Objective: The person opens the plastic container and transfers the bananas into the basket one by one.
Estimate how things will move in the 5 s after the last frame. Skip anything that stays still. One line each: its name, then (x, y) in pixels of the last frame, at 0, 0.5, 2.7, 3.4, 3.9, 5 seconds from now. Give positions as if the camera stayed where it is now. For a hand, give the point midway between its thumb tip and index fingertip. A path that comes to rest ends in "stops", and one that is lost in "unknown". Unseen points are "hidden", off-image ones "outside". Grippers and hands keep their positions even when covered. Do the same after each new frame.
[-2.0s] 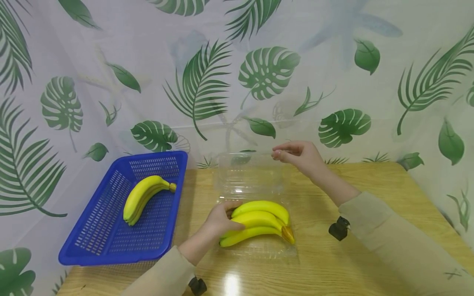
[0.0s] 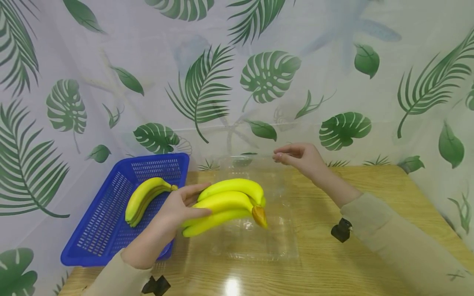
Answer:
bunch of three yellow bananas: (226, 205) (206, 199) hidden (139, 202) (144, 209) (137, 221)
left hand: (221, 192) (202, 187) unknown

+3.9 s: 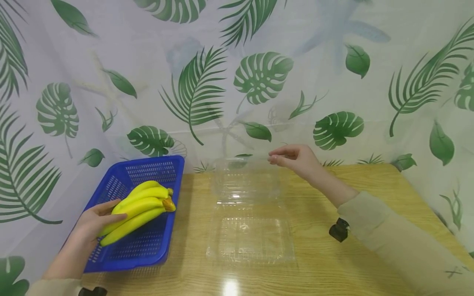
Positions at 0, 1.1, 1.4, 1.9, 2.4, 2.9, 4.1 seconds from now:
bunch of three yellow bananas: (138, 212) (131, 225) (129, 227) (122, 232) stops
clear plastic clamshell container: (249, 208) (249, 208) (249, 209) (249, 208) (249, 210) (249, 212) (248, 218)
left hand: (139, 201) (133, 206) (131, 209) (130, 203) (138, 197) (154, 194) (180, 191)
right hand: (275, 156) (276, 156) (275, 156) (275, 157) (276, 159) (275, 163) (279, 198)

